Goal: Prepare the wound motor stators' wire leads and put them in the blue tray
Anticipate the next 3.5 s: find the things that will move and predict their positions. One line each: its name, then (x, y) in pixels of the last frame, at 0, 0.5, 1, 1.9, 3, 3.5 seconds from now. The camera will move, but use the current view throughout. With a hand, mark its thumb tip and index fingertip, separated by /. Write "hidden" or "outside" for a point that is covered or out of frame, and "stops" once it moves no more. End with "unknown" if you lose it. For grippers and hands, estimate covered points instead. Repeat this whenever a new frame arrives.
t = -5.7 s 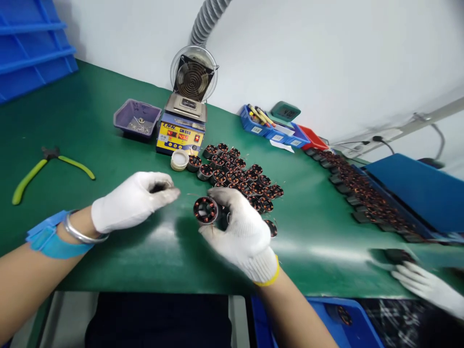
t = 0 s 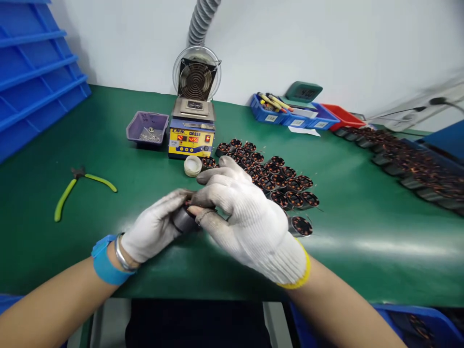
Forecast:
copper-wound motor stator: (186, 217) (182, 201) (188, 207) (211, 178) (204, 164) (210, 105)
left hand: (184, 191)/(188, 201) (195, 199)/(190, 190) (195, 205)/(192, 184) (179, 187)/(177, 181) (182, 187)/(179, 176) (192, 181)/(185, 163)
right hand: (191, 206)/(191, 207) (230, 176)/(229, 185) (197, 217)/(188, 194) (217, 190)/(214, 167) (207, 173)/(205, 161) (211, 117)/(211, 103)

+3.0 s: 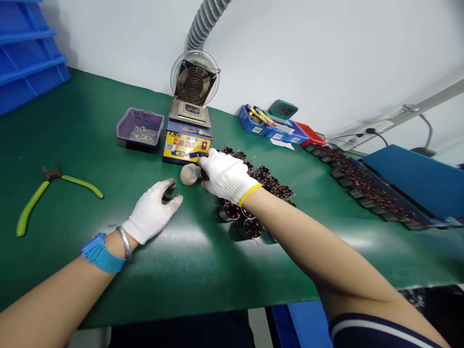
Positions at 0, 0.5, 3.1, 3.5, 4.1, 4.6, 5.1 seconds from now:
copper-wound motor stator: (205, 172) (218, 114) (394, 323) outside outside outside hidden
copper-wound motor stator: (249, 228) (249, 228) (249, 228) (247, 235) (211, 234) (200, 254) (193, 214)
left hand: (180, 195)/(175, 182) (189, 188)/(181, 168) (187, 177)/(179, 159) (217, 229)/(206, 204) (201, 209)/(203, 216) (192, 194)/(197, 214) (218, 221)/(194, 191)
right hand: (204, 180)/(202, 167) (213, 124)/(214, 110) (352, 297)/(418, 316) (250, 244)/(250, 238) (246, 240)/(243, 243) (230, 235)/(228, 240) (244, 212)/(242, 204)

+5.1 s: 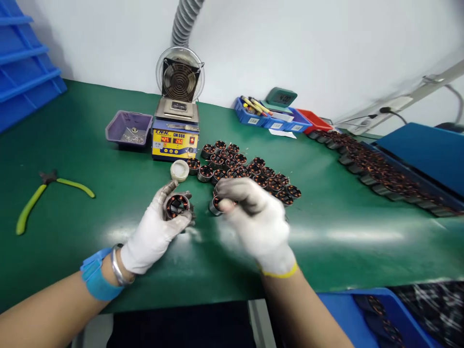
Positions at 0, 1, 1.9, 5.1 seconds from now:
copper-wound motor stator: (178, 208) (203, 210) (190, 170) outside
left hand: (194, 212)/(177, 185) (169, 201)/(169, 212) (161, 177)/(161, 178) unknown
right hand: (218, 200)/(215, 192) (205, 215)/(203, 197) (193, 180)/(193, 166) outside

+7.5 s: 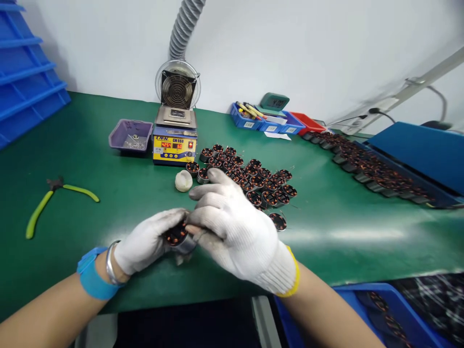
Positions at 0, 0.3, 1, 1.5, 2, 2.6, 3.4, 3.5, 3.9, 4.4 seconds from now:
copper-wound motor stator: (178, 237) (184, 233) (188, 223) (196, 216) (200, 212) (191, 218) (203, 189) (201, 193) (187, 192) (195, 189)
small round white flux tin: (183, 181) (183, 181) (183, 181) (183, 181) (183, 181) (183, 181) (185, 186) (180, 190) (175, 194) (176, 192)
left hand: (182, 206)/(181, 216) (178, 206)/(190, 220) (185, 204)/(183, 214) (195, 215)/(186, 226) (166, 196)/(162, 207) (183, 203)/(172, 214) (187, 192)/(180, 165) (182, 197)/(178, 169) (172, 204)/(176, 170) (171, 204)/(175, 166)
right hand: (189, 226)/(186, 230) (189, 221)/(186, 224) (190, 223)/(181, 204) (202, 216)/(192, 189) (203, 216)/(196, 192) (202, 223)/(190, 199) (201, 198)/(199, 185) (198, 203)/(195, 189) (182, 200)/(186, 187) (193, 196)/(188, 179)

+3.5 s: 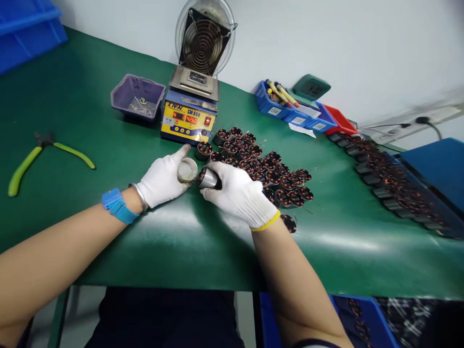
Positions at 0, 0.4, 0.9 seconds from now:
copper-wound motor stator: (209, 178) (193, 174) (202, 172)
left hand: (188, 179)/(188, 146) (176, 185)/(186, 147) (174, 184)/(186, 142)
right hand: (206, 189)/(205, 173) (190, 182)/(194, 169) (202, 180)/(199, 160)

